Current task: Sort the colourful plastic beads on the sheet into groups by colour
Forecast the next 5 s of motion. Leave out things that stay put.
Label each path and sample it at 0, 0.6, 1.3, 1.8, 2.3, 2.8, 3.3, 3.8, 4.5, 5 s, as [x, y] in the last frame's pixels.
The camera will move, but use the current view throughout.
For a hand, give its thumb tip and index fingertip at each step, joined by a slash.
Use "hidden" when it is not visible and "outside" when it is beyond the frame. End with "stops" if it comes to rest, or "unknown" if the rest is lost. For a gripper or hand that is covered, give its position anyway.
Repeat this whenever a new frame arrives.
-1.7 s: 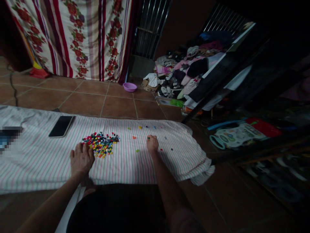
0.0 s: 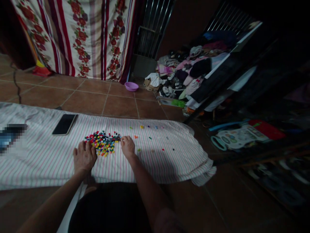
white plastic bead: hidden [122, 139] [132, 136] [155, 137] [160, 137] stops
right hand: [123, 141]/[121, 140] [124, 141]/[121, 140] [134, 139]/[131, 136] [157, 138]/[154, 136] [161, 141]/[159, 137] [159, 140]/[157, 137] [160, 139]/[157, 136] [143, 142]/[139, 139] [122, 143]/[120, 141] [120, 141]/[121, 140]

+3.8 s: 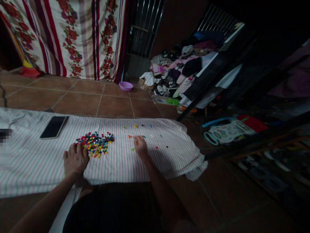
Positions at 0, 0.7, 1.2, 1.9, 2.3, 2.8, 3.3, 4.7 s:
dark brown plastic bead: hidden hidden [114, 140] [116, 144] [123, 150] stops
right hand: [136, 141]/[133, 138] [116, 143]/[114, 141] [114, 142]/[114, 141] [118, 146]/[116, 143] [124, 151]/[120, 150] [125, 154]/[123, 148] [122, 160]/[118, 156] [111, 145]/[110, 141]

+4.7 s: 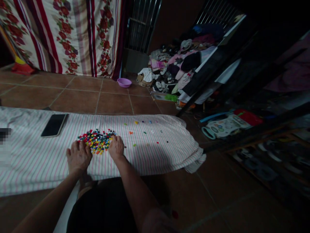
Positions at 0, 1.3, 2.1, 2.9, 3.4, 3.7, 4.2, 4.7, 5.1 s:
dark brown plastic bead: hidden hidden [113, 138] [120, 146] hidden hidden hidden hidden hidden
right hand: [113, 142]/[111, 138] [113, 141]/[112, 139] [115, 140]/[113, 136] [121, 147]/[118, 147] [122, 151]/[119, 149] [124, 151]/[120, 148] [123, 151]/[119, 148] stops

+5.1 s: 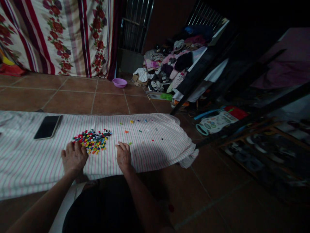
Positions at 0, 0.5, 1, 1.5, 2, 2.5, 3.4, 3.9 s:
right hand: [118, 150]/[114, 146] [118, 149]/[114, 146] [118, 150]/[114, 146] [123, 149]/[118, 143] [125, 148]/[122, 144] [116, 152]/[116, 156] [120, 149]/[121, 143] [118, 148]/[116, 148]

